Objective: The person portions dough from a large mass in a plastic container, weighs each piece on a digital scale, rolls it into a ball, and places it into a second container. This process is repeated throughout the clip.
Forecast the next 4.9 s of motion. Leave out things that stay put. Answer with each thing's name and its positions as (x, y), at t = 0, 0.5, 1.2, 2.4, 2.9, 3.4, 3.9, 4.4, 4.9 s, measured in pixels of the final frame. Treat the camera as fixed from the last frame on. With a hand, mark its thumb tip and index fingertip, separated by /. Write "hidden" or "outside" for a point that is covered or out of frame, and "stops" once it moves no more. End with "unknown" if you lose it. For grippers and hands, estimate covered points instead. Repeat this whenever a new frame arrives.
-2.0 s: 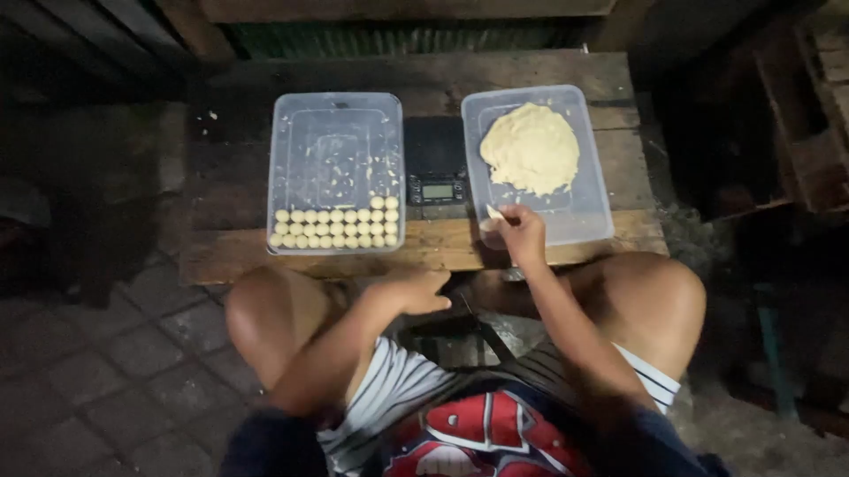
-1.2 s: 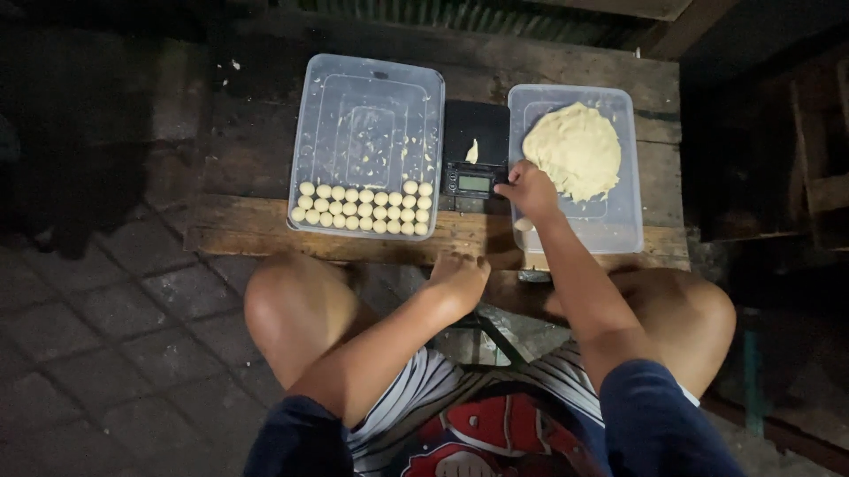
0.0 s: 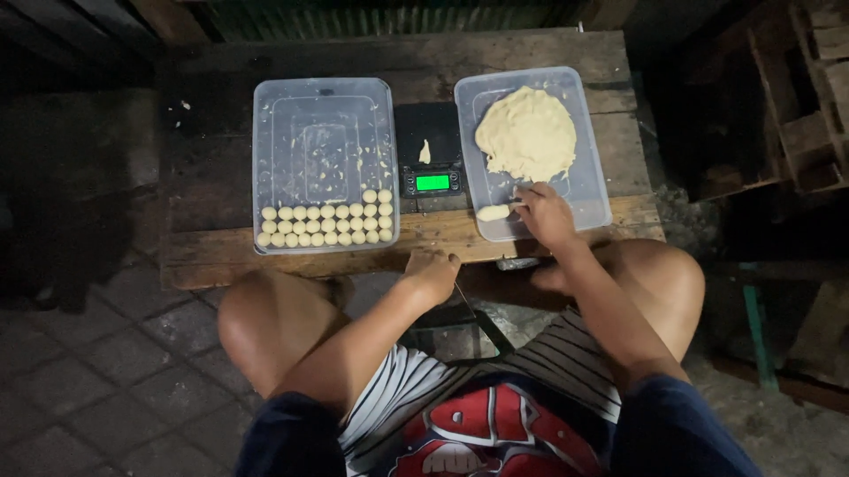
small dough portion: (424, 154) (424, 154) (424, 154) (424, 154) (424, 154) (424, 149) (423, 143) (422, 136) (421, 130)
left hand: (448, 275)/(449, 261) (449, 279)/(451, 263) (496, 235)/(501, 207) (505, 213)/(498, 202) (411, 224)/(396, 176) (363, 216)/(352, 178) (374, 222)/(359, 186) (383, 223)/(372, 192) (380, 221)/(367, 190)
right hand: (517, 209)/(519, 191) (516, 211)/(517, 198) (507, 221)/(507, 216) (501, 221)/(503, 212) (458, 161)/(466, 165) (421, 156)/(428, 148) (453, 201)/(460, 195) (454, 148)/(458, 151) (465, 132)/(460, 129)

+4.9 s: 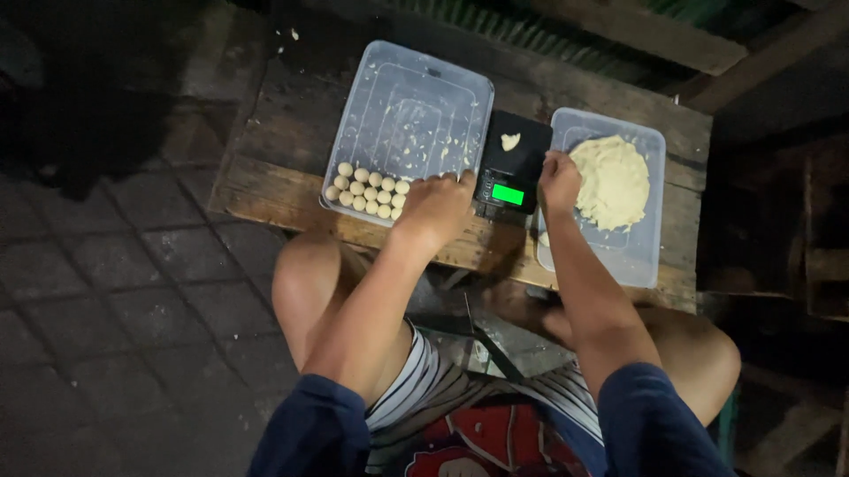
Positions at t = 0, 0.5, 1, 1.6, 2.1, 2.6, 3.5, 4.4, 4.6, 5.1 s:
small dough portion: (509, 140) (512, 145) (514, 151) (528, 208) (557, 277) hidden hidden hidden hidden hidden
left hand: (471, 216)/(467, 182) (475, 211)/(470, 174) (475, 210)/(470, 176) (513, 222)/(499, 192) (545, 245)/(554, 233) (579, 271)/(587, 247) (562, 285)/(581, 236) (586, 273)/(609, 270) (600, 279)/(593, 277) (573, 278)/(577, 276)
right hand: (552, 157)/(548, 153) (508, 154)/(499, 138) (506, 162)/(516, 133) (526, 218)/(529, 197) (588, 297)/(581, 249) (576, 299)/(603, 229) (522, 317)/(550, 248) (541, 306)/(562, 252) (544, 306)/(568, 245) (545, 333)/(577, 260)

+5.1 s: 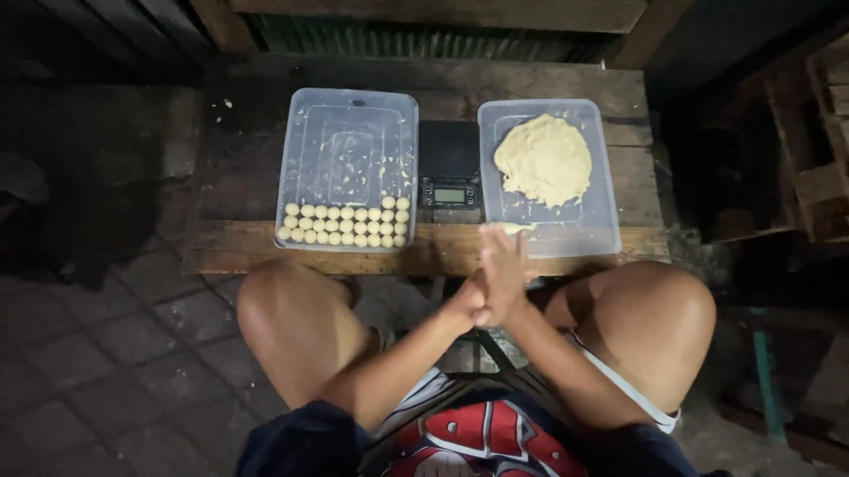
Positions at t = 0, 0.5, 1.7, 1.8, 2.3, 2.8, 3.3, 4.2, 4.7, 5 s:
left hand: (505, 262)/(511, 258) (499, 266)/(503, 233) (486, 236)/(494, 228) (467, 250)/(474, 229) (469, 286)/(472, 238) (493, 255)/(496, 223) (461, 241)/(481, 250) (376, 194)/(369, 185) (382, 205)/(373, 199) (376, 205)/(372, 199)
right hand: (473, 320)/(482, 244) (478, 281)/(492, 217) (468, 273)/(479, 214) (457, 282)/(462, 228) (472, 277)/(476, 220) (480, 274)/(495, 219) (534, 256)/(545, 194) (611, 257)/(616, 248) (612, 245)/(617, 243) (615, 243)/(614, 241)

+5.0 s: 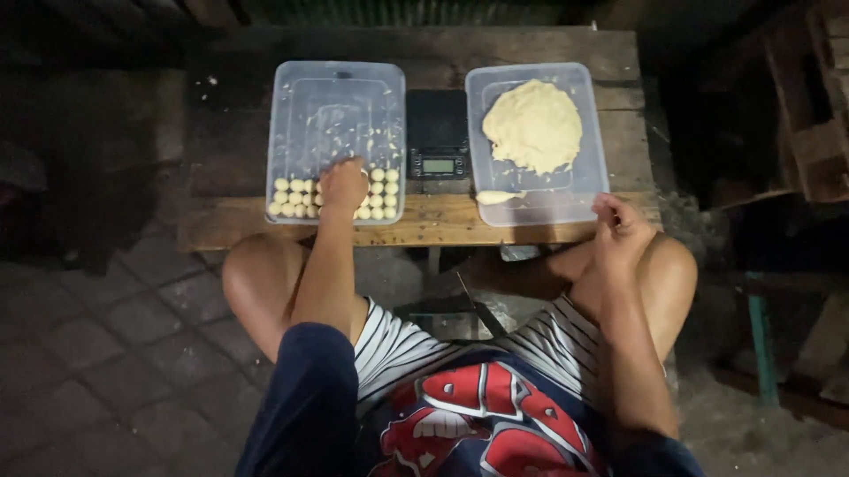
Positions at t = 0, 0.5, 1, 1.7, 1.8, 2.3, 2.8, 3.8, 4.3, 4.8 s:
elongated dough strip: (495, 197) (495, 197) (495, 197) (486, 204) (480, 217) (473, 220) (466, 224) (495, 188) stops
small dough portion: hidden hidden hidden hidden hidden hidden hidden (545, 192) (531, 195) (466, 138)
left hand: (365, 176)/(361, 170) (363, 184)/(366, 172) (409, 245)/(410, 225) (444, 236)/(444, 206) (472, 235)/(466, 202) (485, 238)/(489, 238) (476, 225)/(469, 227) (494, 202)/(498, 187) (453, 207)/(456, 181) (453, 193)/(457, 180)
right hand: (601, 202)/(600, 200) (588, 201)/(588, 195) (534, 224)/(536, 199) (490, 210)/(494, 202) (484, 221)/(486, 211) (478, 244)/(476, 230) (474, 233)/(474, 218) (543, 202)/(549, 190) (528, 201)/(535, 194) (463, 140)/(470, 136)

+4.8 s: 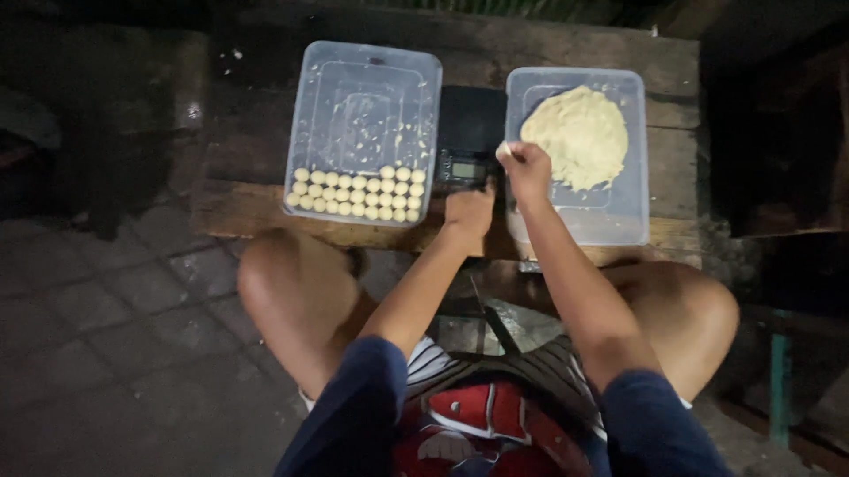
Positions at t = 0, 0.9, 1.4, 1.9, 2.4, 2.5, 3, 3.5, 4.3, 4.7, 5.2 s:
elongated dough strip: (528, 210) (528, 210) (523, 219) (527, 222) (533, 225) stops
small dough portion: (504, 150) (479, 140) (479, 140) (479, 140) (479, 140) (479, 140) (479, 140) (477, 136) (480, 246) hidden hidden
left hand: (481, 204)/(486, 190) (477, 287)/(481, 266) (506, 262)/(507, 247) (525, 265)/(540, 222) (527, 268)/(534, 244) (516, 284)/(527, 254) (469, 300)/(478, 287) (460, 299)/(470, 285) (488, 215)/(499, 216) (477, 218)/(481, 228) (511, 250)/(512, 234)
right hand: (500, 150)/(508, 147) (542, 211)/(541, 192) (538, 221)/(541, 215) (543, 221)/(544, 216) (572, 192)/(572, 186) (550, 185)/(547, 181) (484, 128)/(483, 125) (481, 131)/(494, 128) (468, 264)/(466, 241) (474, 284)/(479, 257) (506, 301)/(533, 218)

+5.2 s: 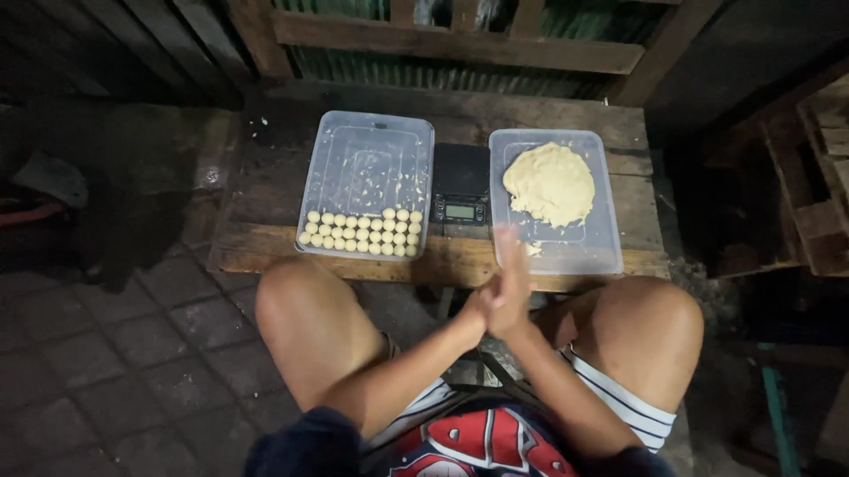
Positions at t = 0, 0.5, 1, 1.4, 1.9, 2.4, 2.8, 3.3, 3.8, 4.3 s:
small dough portion: hidden hidden hidden hidden hidden hidden (452, 269) (433, 243) (450, 189) (453, 175)
left hand: (502, 262)/(501, 247) (497, 264)/(506, 261) (489, 272)/(508, 254) (459, 326)/(462, 265) (468, 271)/(482, 247) (452, 252)/(472, 262) (436, 247)/(449, 251) (434, 233)/(437, 235) (458, 193)/(450, 186) (437, 198)/(431, 185)
right hand: (499, 293)/(517, 226) (483, 298)/(507, 229) (463, 341)/(472, 260) (478, 304)/(500, 237) (473, 294)/(488, 229) (444, 313)/(451, 248) (470, 245)/(473, 236) (465, 249)/(470, 235) (450, 263)/(463, 238) (452, 264)/(463, 240)

